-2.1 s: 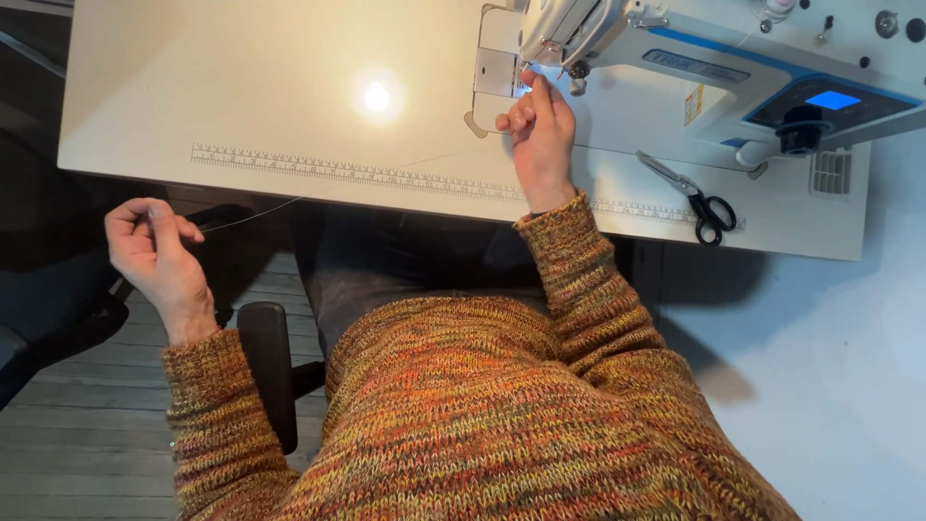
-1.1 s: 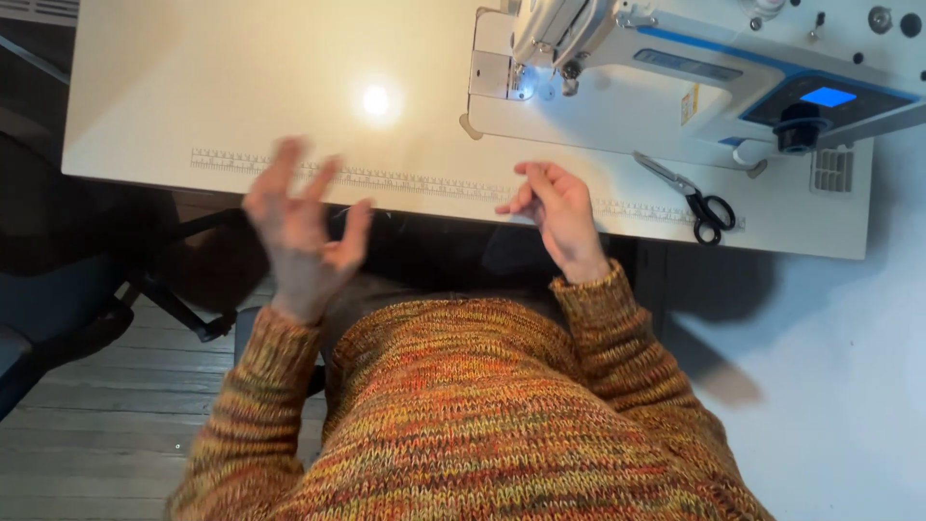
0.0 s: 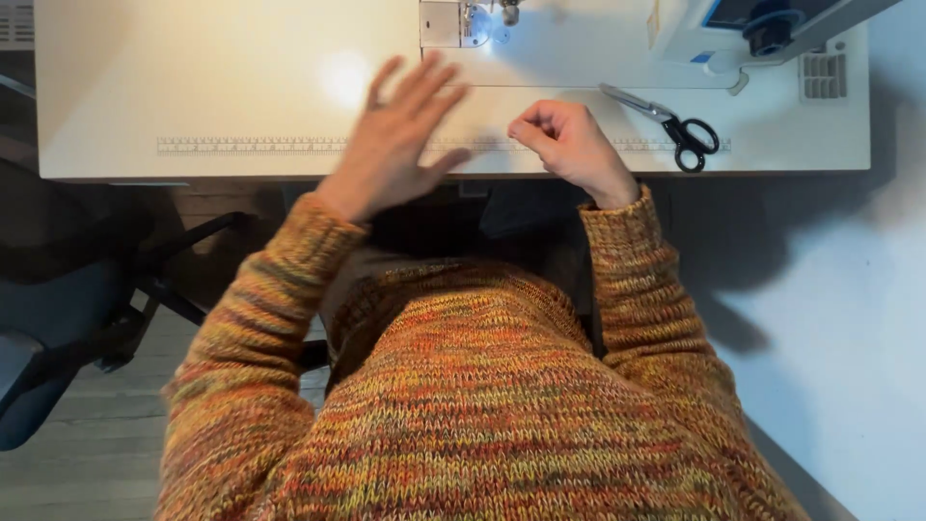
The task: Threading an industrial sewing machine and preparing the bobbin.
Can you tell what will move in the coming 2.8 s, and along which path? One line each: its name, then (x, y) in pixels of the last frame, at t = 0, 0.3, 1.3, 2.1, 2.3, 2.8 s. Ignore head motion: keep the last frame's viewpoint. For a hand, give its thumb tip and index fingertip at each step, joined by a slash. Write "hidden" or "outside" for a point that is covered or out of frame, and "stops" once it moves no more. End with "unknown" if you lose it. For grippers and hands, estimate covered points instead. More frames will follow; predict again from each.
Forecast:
black-handled scissors: (670, 123) (670, 123) (670, 123) (675, 163) (632, 196) (538, 188)
left hand: (471, 150)/(462, 84) (504, 151)/(511, 119) (506, 142)/(504, 134) (493, 139)/(490, 130) (492, 137)/(491, 129) (497, 140)/(498, 128)
right hand: (516, 128)/(515, 134) (510, 123)/(510, 133) (539, 137)/(535, 139) (682, 211)/(701, 197) (628, 243)/(646, 232) (550, 242)/(538, 249)

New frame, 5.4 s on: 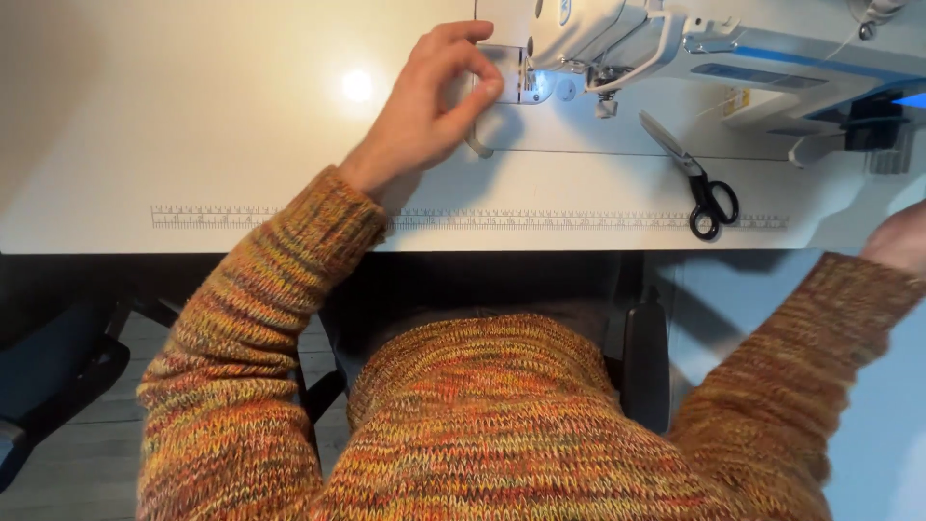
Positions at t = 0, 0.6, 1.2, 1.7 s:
thin white sewing thread: (505, 82) (513, 74) (499, 67) (485, 74)
left hand: (491, 89)/(488, 84) (478, 69)/(471, 72) (488, 72)/(478, 69) (481, 86)/(471, 80)
right hand: outside outside/(925, 195) (562, 145)/(571, 120) (541, 100)/(546, 80)

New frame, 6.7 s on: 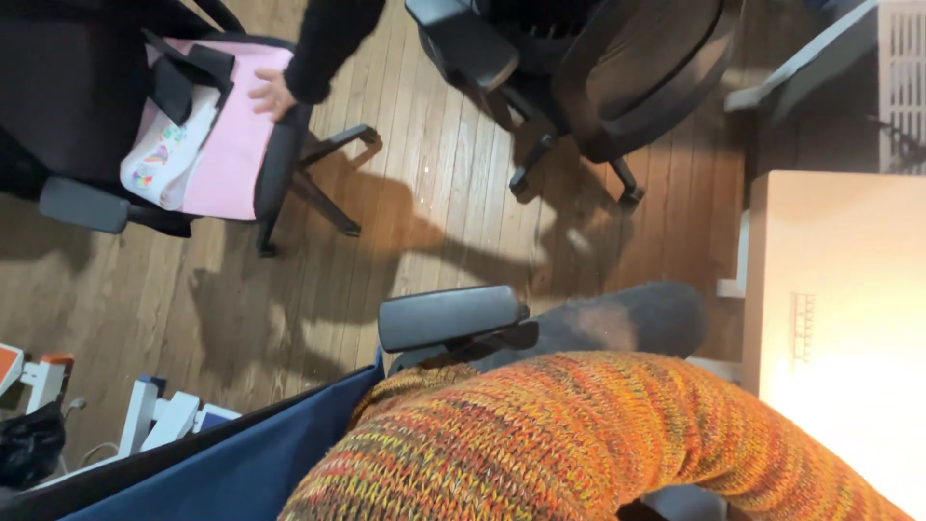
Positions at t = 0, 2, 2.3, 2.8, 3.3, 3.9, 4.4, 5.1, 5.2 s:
left hand: (848, 474)/(854, 455) outside outside outside outside outside outside outside outside
right hand: (900, 397)/(895, 378) outside outside outside outside outside outside outside outside

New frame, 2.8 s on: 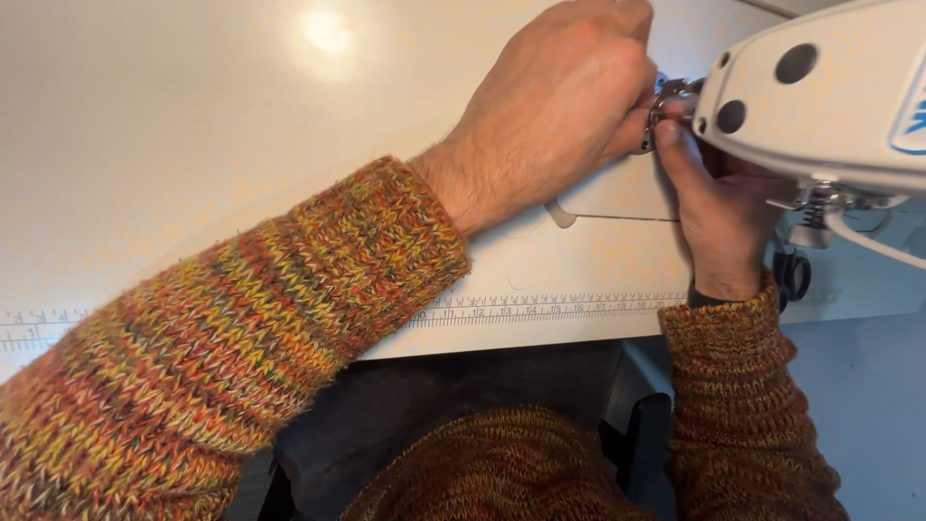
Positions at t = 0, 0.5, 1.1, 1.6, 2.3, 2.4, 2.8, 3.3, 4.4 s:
right hand: (667, 126)/(695, 96) (672, 124)/(719, 84) (668, 127)/(714, 89) (674, 132)/(736, 82) (667, 126)/(707, 92) (665, 124)/(699, 96) (665, 119)/(688, 97) (671, 123)/(702, 99) (655, 121)/(664, 109)

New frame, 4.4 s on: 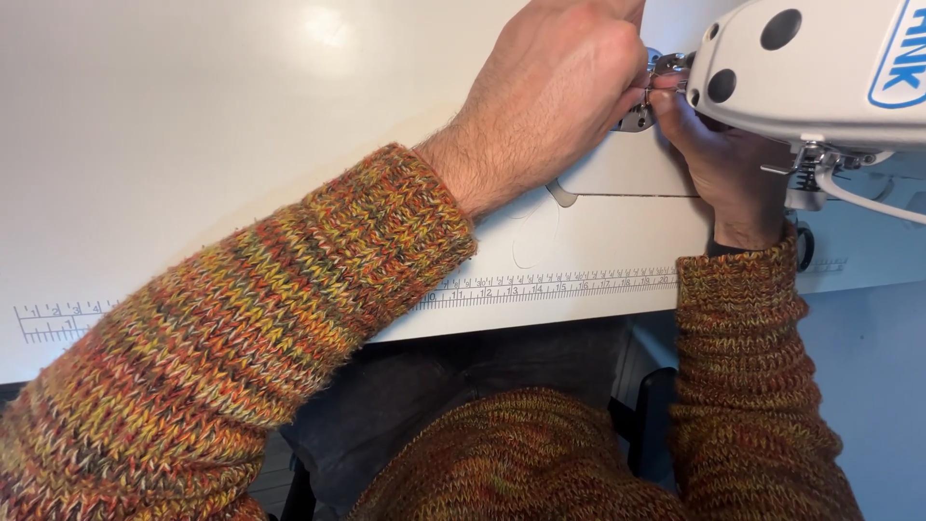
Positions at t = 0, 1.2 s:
thin white sewing thread: (647, 90) (622, 147)
left hand: (645, 92)/(611, 82) (590, 150)/(596, 33)
right hand: (660, 98)/(669, 86) (638, 171)/(645, 167)

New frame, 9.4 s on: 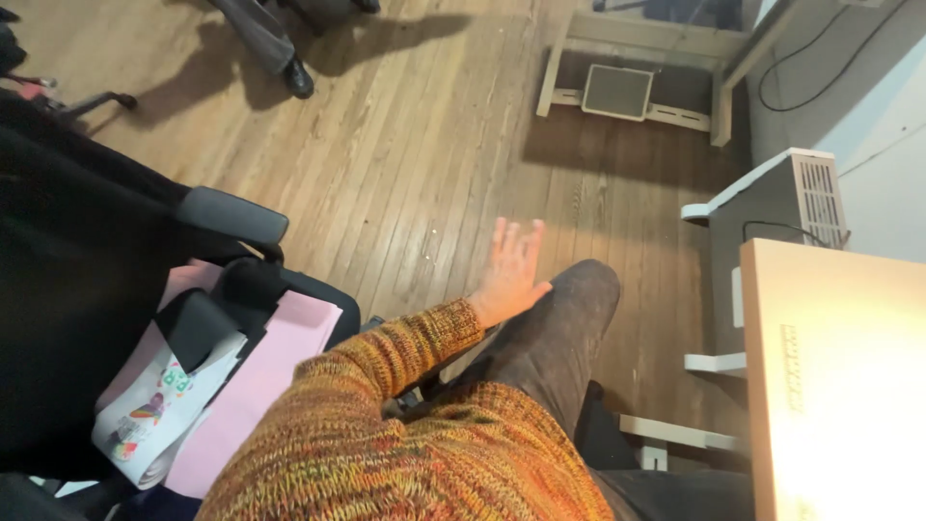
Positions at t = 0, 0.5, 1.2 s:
left hand: (555, 298)/(538, 231) outside outside

